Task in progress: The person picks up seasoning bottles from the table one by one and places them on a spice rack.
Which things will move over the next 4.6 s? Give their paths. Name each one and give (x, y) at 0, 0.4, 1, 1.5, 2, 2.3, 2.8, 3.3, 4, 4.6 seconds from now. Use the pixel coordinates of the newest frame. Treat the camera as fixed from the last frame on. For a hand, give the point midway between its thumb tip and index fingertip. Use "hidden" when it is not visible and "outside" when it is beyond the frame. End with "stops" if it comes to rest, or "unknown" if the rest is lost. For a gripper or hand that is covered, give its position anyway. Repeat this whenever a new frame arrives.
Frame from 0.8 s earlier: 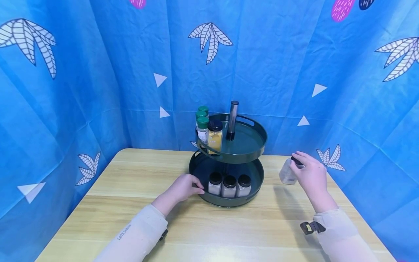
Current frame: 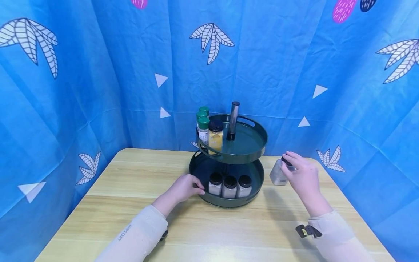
clear glass seasoning jar with black lid: (280, 171) (274, 172) (266, 173) (263, 174) (260, 175) (258, 175) (255, 175) (254, 177) (253, 179) (253, 180)
right hand: (282, 159) (275, 160) (267, 161) (263, 162) (258, 163) (257, 164) (255, 166) (253, 169) (251, 173) (251, 174)

